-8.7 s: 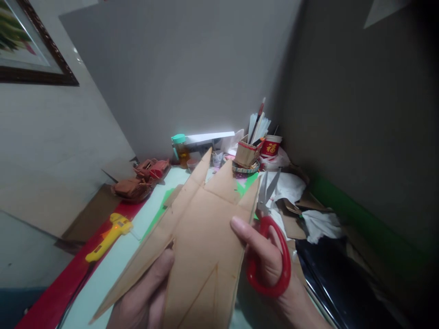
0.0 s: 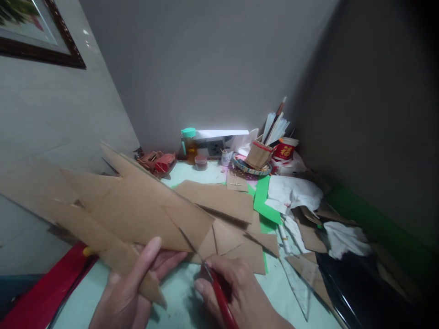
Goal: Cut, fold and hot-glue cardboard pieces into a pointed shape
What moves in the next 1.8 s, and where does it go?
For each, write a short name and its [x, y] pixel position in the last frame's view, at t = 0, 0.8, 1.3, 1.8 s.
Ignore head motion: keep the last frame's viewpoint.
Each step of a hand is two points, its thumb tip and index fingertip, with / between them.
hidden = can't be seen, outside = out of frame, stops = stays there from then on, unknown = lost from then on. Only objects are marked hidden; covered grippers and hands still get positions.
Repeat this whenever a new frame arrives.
large pointed cardboard cutout: [137, 209] [148, 212] [144, 219] hidden
red-handled scissors: [215, 285] [219, 294] [212, 288] [220, 296]
left hand: [165, 239]/[168, 237] [173, 242]/[166, 233] [157, 242]/[154, 223] unknown
right hand: [196, 284]/[216, 293] [198, 301]/[212, 302] [195, 299]/[211, 306] outside/[195, 313]

